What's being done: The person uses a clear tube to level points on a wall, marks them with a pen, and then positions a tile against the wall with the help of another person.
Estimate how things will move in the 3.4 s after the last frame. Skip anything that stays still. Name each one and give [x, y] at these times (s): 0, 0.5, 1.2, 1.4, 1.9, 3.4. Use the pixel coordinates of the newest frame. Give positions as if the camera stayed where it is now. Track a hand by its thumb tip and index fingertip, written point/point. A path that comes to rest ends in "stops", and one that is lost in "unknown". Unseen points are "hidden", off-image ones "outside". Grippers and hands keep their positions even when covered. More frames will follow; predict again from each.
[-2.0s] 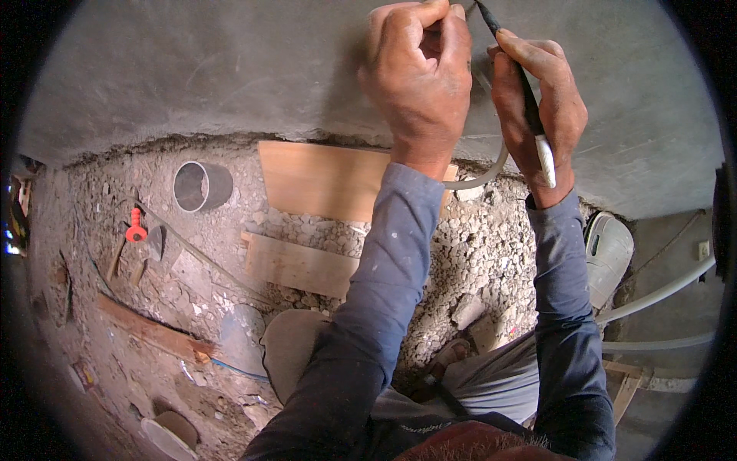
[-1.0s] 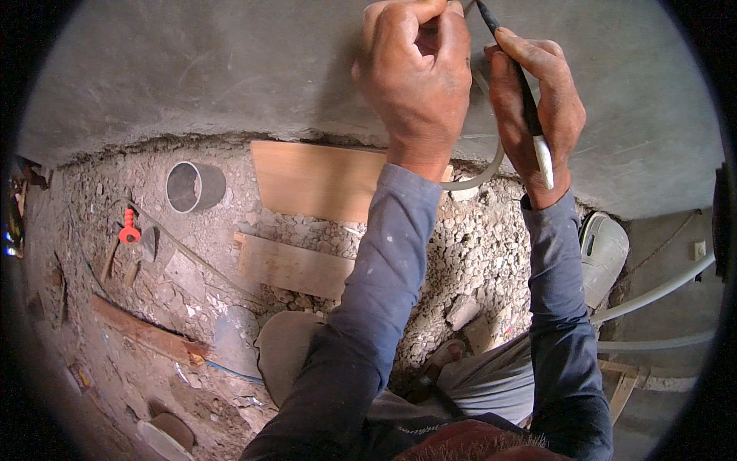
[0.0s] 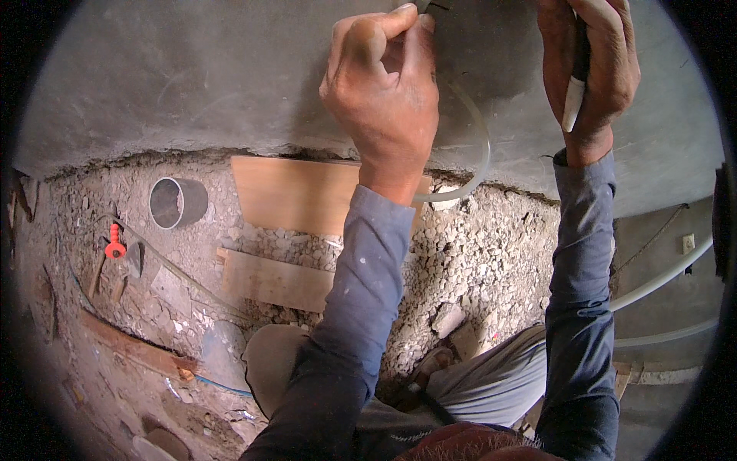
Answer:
black marker pen with white cap: [579, 63] [549, 54] [535, 53] stops
left hand: [425, 23]/[405, 13] [424, 24]/[404, 12] [416, 38]/[388, 22] [413, 39]/[388, 26] [415, 38]/[392, 25] [416, 36]/[395, 26]

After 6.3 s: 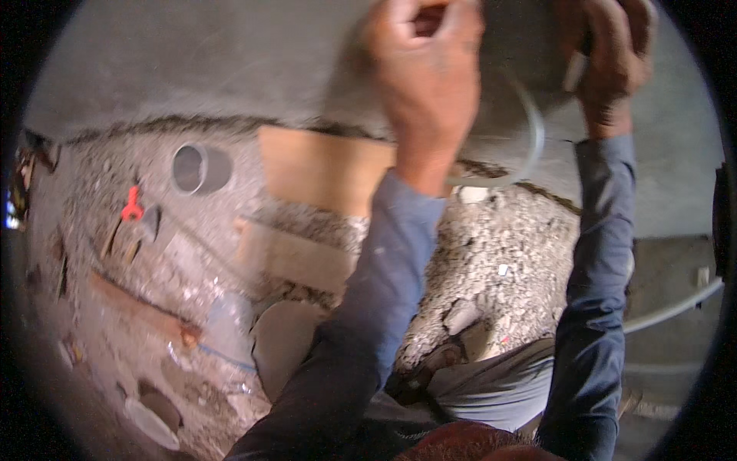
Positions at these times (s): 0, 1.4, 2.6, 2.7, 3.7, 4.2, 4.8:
clear flexible plastic tube: [538, 141] [535, 157] [528, 166] [529, 166] [534, 160] [525, 165] [525, 168]
black marker pen with white cap: hidden hidden [553, 108] [553, 107] [573, 115] [552, 106] [548, 103]
left hand: outside/[501, 6] outside outside outside outside outside outside
right hand: outside [586, 26]/[609, 4] [511, 44]/[518, 24] [508, 44]/[517, 21] [532, 65]/[541, 41] [503, 58]/[509, 17] [509, 52]/[513, 17]

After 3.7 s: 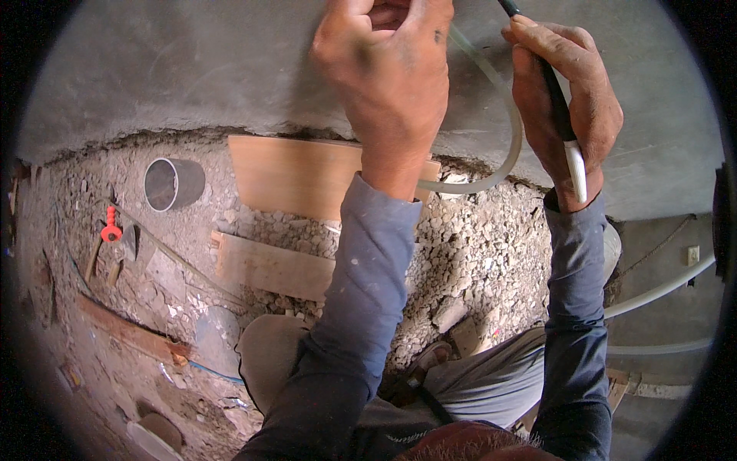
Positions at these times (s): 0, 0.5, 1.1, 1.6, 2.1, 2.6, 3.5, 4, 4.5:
clear flexible plastic tube: [516, 148] [506, 154] [506, 157] [453, 113] [490, 187] [598, 250] hidden hidden hidden
black marker pen with white cap: [555, 98] [531, 90] [529, 87] [536, 116] [549, 266] [533, 304] outside hidden hidden
left hand: outside outside outside outside [614, 97]/[554, 4] [625, 303]/[582, 250] unknown
right hand: [507, 48]/[518, 23] [477, 43]/outside [483, 35]/outside [500, 88]/[508, 58] [528, 218]/[507, 184] [496, 261]/[489, 251] outside unknown

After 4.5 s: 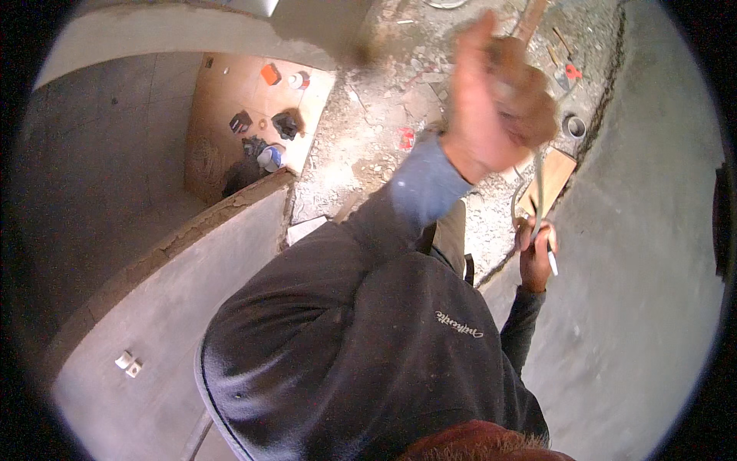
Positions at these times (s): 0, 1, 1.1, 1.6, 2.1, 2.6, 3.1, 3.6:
clear flexible plastic tube: [539, 196] [266, 96] [271, 99] [304, 108] [329, 123] [336, 110] [349, 79] [297, 66]
black marker pen with white cap: [550, 256] [325, 134] [334, 132] [327, 135] [358, 110] [357, 94] [356, 77] [295, 69]
left hand: [468, 14]/[493, 92] [190, 38]/[193, 67] [201, 46]/[205, 74] [268, 61]/[267, 84] [329, 84]/[324, 96] [362, 82]/[374, 75] [350, 84]/[353, 78] [306, 70]/[305, 63]
right hand: [546, 230]/[525, 223] [312, 127]/[319, 122] [319, 133]/[324, 126] [322, 136]/[323, 125] [356, 106]/[360, 100] [362, 96]/[361, 83] [348, 73]/[353, 70] [287, 65]/[286, 59]

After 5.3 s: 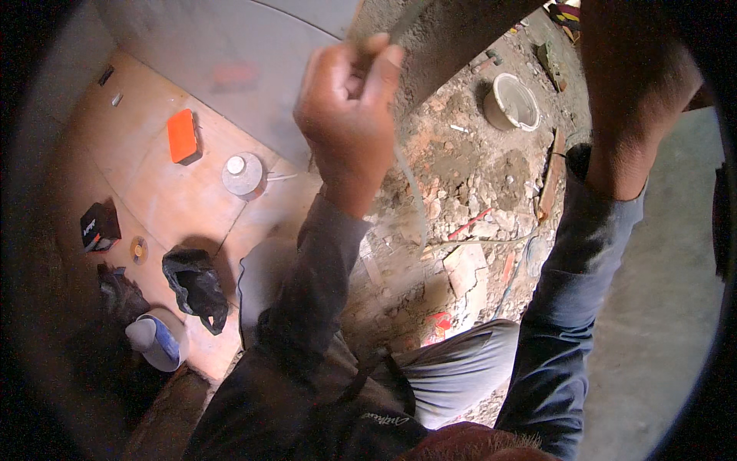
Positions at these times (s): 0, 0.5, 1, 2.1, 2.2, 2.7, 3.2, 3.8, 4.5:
clear flexible plastic tube: [409, 179] [398, 168] [408, 172] [400, 161] [399, 164] [404, 164] [404, 164] [405, 161] [405, 155]
black marker pen with white cap: hidden hidden hidden [539, 247] [538, 245] [529, 245] [528, 241] [529, 241] [522, 243]
left hand: [390, 52]/[371, 41] [378, 57]/[372, 32] [377, 37]/[370, 23] [352, 69]/[337, 74] [352, 66]/[338, 73] [357, 63]/[339, 70] [357, 59]/[337, 56] [354, 47]/[340, 44] [364, 42]/[354, 55]

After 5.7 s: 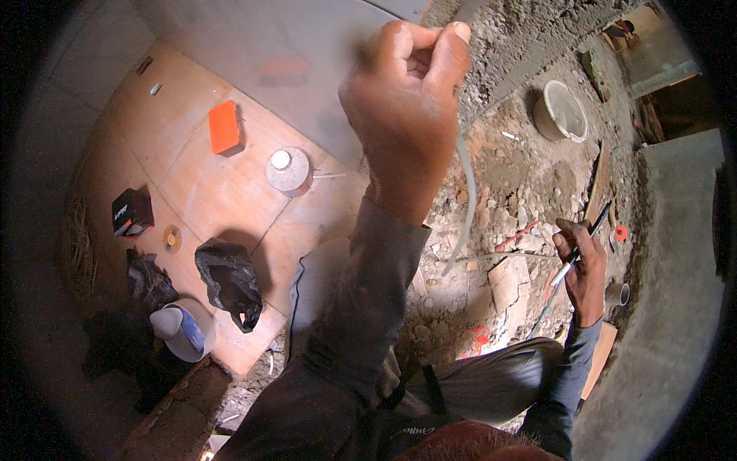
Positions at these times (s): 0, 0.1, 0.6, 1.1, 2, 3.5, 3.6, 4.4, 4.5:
clear flexible plastic tube: [470, 179] [467, 180] [474, 187] [473, 188] [472, 188] [470, 192] stops
black marker pen with white cap: [580, 248] [580, 246] [575, 243] [573, 245] [571, 243] stops
left hand: [459, 33]/[447, 53] [460, 31]/[443, 50] [470, 33]/[449, 59] [467, 31]/[451, 56] [472, 36]/[457, 40] [474, 38]/[460, 40] [475, 38]/[462, 42] [472, 36]/[466, 42] [472, 36]/[468, 44]
right hand: [558, 239]/[562, 223] [558, 239]/[562, 224] [552, 238]/[554, 224] [551, 240]/[553, 226] [549, 238]/[550, 224] [546, 238]/[547, 222] stops

